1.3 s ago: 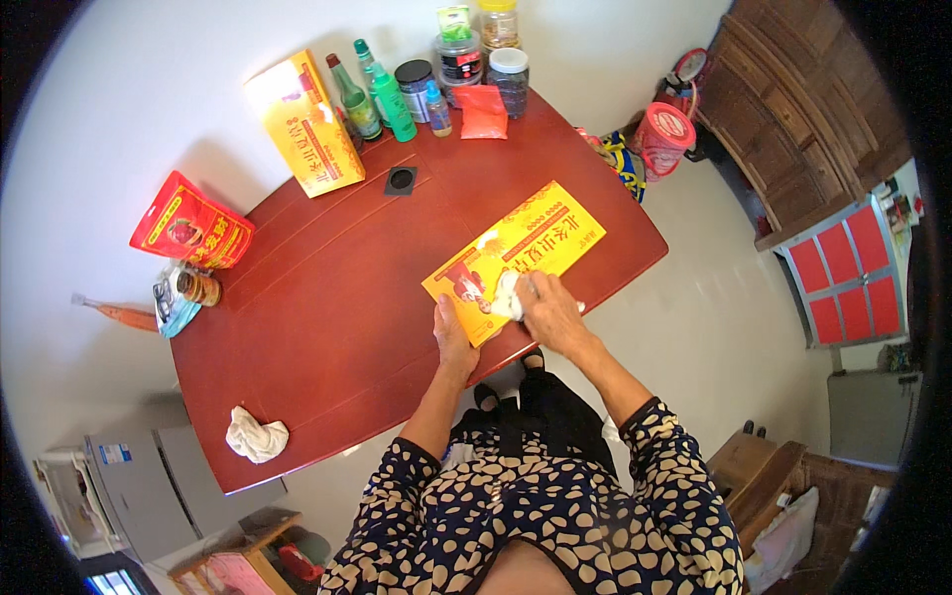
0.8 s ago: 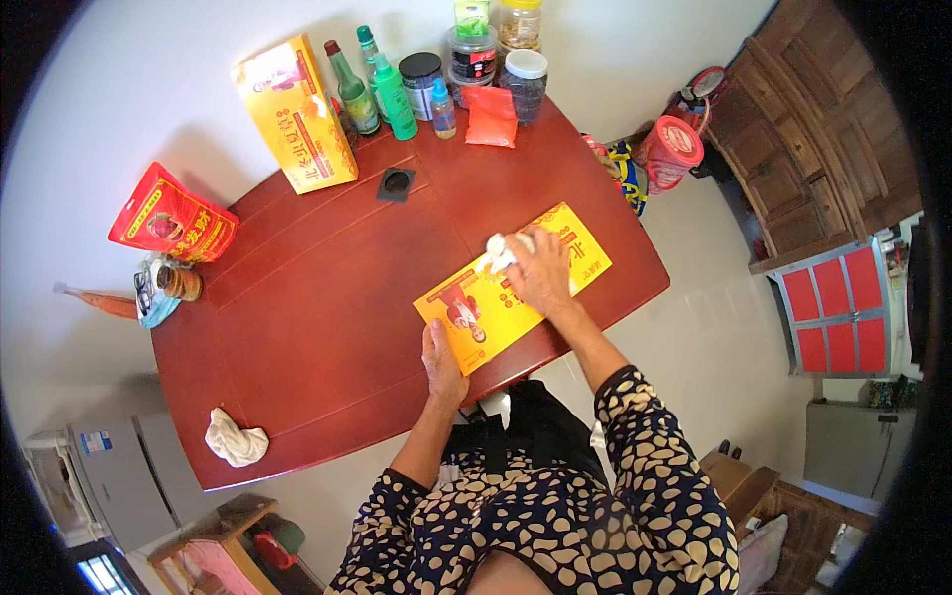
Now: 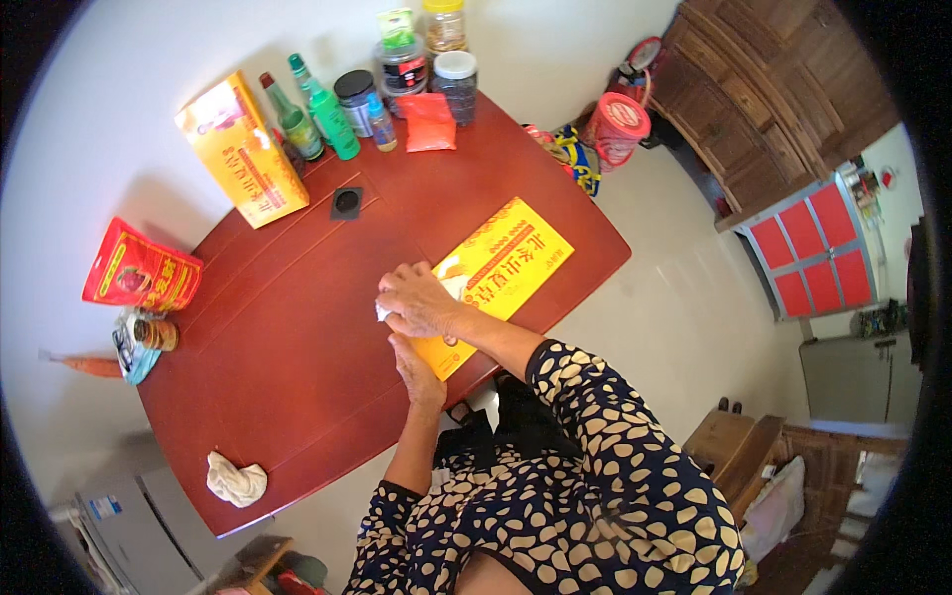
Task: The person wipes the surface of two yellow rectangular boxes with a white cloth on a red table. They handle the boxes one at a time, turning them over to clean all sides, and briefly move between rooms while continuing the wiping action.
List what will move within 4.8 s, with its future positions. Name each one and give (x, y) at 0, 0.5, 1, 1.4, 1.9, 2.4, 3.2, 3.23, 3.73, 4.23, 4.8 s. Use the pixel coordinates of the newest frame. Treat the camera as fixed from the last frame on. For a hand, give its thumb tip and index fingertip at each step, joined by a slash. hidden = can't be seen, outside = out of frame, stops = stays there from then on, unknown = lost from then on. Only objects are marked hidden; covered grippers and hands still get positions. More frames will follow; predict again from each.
yellow rectangular box: (479, 286) (474, 281) (472, 271) (491, 267) (495, 304) (475, 314) (471, 306) stops
white wiping cloth: (387, 308) (453, 314) (567, 267) (467, 318) (560, 217) (525, 244) (514, 261) (513, 262) (544, 253) (477, 298) (493, 246)
left hand: (389, 336)/(411, 318) (398, 319)/(416, 305) (422, 308)/(408, 293) (447, 339)/(426, 319) (459, 362)/(452, 342) (436, 370)/(458, 360) (405, 360)/(440, 347) (407, 363)/(440, 346) (465, 374)/(445, 316) (464, 372)/(448, 316) (469, 378)/(430, 318)
right hand: (393, 319)/(388, 309) (457, 329)/(450, 305) (571, 265)/(572, 249) (474, 335)/(469, 306) (568, 231)/(568, 210) (536, 253)/(539, 230) (509, 282)/(531, 255) (509, 282)/(531, 255) (537, 272)/(560, 252) (483, 310)/(482, 290) (481, 268)/(494, 239)

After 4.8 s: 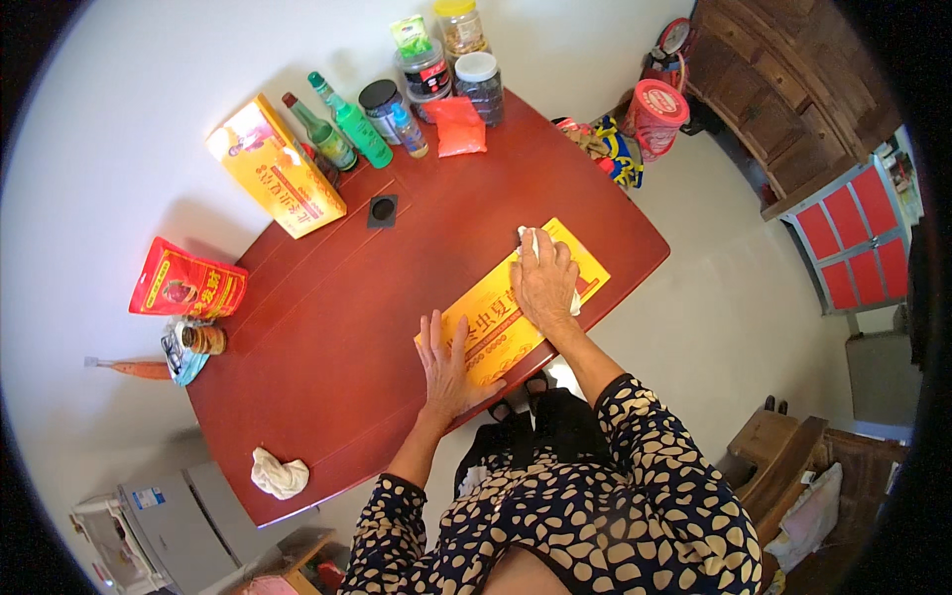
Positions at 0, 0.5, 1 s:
white wiping cloth: (530, 241) (457, 300) (476, 327)
left hand: (507, 382)/(463, 320) (484, 399)/(422, 315) (486, 391)/(428, 315)
right hand: (518, 265)/(530, 233) (465, 325)/(450, 298) (485, 344)/(469, 329)

